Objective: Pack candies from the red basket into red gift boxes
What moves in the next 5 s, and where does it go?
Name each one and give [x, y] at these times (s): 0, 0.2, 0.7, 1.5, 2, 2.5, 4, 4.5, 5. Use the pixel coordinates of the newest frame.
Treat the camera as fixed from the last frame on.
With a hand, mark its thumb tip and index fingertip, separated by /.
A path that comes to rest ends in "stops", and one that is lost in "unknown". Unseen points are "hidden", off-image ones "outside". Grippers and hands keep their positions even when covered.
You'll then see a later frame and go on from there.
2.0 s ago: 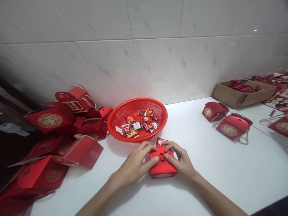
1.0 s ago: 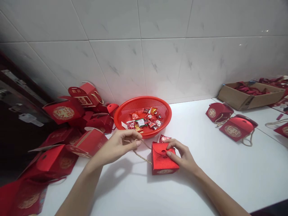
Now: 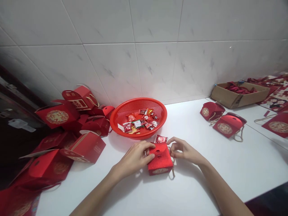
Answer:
red gift box with rope handles: [160, 160] [160, 160] [160, 162] [160, 160] [167, 153] [171, 147] [214, 122] [203, 113] [198, 112]
left hand: [154, 153]/[156, 150] [155, 154]/[156, 150] [154, 155]/[157, 153] [150, 148]/[155, 134] [168, 135]/[167, 115] [173, 150]/[160, 121] [149, 147]/[154, 155] [149, 147]/[154, 152] [152, 149]/[156, 152]
right hand: [170, 155]/[168, 146] [183, 147]/[178, 138] [172, 154]/[166, 147] [165, 143]/[163, 141] [157, 136]/[158, 125] [166, 127]/[166, 118] [215, 107]/[214, 105] [205, 98]/[203, 97] [206, 98]/[204, 98]

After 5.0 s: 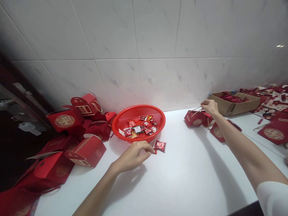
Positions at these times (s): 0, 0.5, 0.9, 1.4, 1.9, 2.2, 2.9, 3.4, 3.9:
red gift box with rope handles: [194, 119] [205, 119] stops
red gift box with cream interior: [88, 151] [88, 151] [88, 151] [88, 151] [88, 151] [90, 152] [116, 161] [148, 160] [146, 160]
left hand: [151, 152]/[155, 155] [150, 155]/[155, 158] [147, 153]/[154, 159] [75, 153]/[83, 149] [53, 155]/[57, 151] [88, 145]/[84, 146] [107, 155]/[107, 151] [138, 159]/[147, 159] [137, 164]/[139, 147]
right hand: [202, 106]/[200, 106] [208, 107]/[206, 107] [174, 125]/[172, 126] unknown

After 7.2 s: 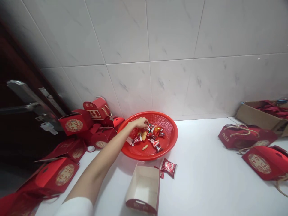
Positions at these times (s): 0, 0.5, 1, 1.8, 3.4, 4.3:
large red and white candy packet: [169, 167] [169, 167] [169, 167] [170, 169] [188, 166] [188, 165]
small red candy packet: [162, 174] [162, 174] [162, 174] [162, 174] hidden [174, 175]
left hand: [146, 126]/[148, 127] [147, 123]/[149, 125] [148, 122]/[149, 126] [174, 141]/[172, 144] [158, 181]/[172, 170] [167, 180]/[175, 171]

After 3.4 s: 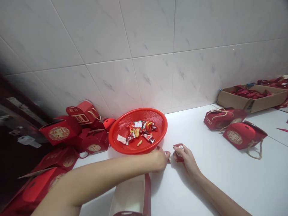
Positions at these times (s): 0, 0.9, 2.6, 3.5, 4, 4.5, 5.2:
large red and white candy packet: [179, 153] [180, 152] [182, 133] [155, 127] [154, 127] [155, 123] [156, 123]
small red candy packet: hidden [169, 163] [161, 146] [137, 125] [142, 126] hidden hidden
left hand: [155, 172]/[167, 160] [163, 169]/[170, 160] [163, 149]/[166, 140] [138, 128]/[138, 124] [148, 129]/[147, 122] unknown
right hand: [174, 147]/[176, 153] [175, 146]/[176, 152] [179, 132]/[180, 134] [148, 121]/[152, 123] [147, 124]/[150, 121] [153, 120]/[156, 121] [154, 119]/[156, 121]

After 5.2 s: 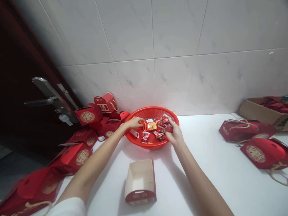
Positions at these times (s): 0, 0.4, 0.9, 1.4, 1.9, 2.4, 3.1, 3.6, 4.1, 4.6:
left hand: [142, 128]/[145, 124] [141, 135]/[141, 135] [153, 123]/[154, 122] [144, 127]/[146, 127] [150, 129]/[149, 128] unknown

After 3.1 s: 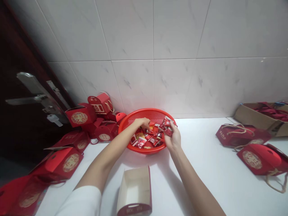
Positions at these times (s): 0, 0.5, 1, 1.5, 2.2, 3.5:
large red and white candy packet: [168, 125] [168, 126] [166, 125] [164, 127] [165, 126] [151, 146]
orange-red candy with white circle: hidden hidden [154, 123] [154, 125] [156, 124] [140, 146]
left hand: [149, 133]/[147, 130] [145, 138]/[148, 137] [153, 120]/[156, 118] [154, 124]/[153, 121] [158, 123]/[154, 121] [127, 157]/[128, 154]
right hand: [169, 120]/[169, 121] [169, 120]/[168, 120] [166, 119]/[167, 121] [165, 119]/[165, 120] [161, 121]/[161, 120] [140, 157]/[138, 137]

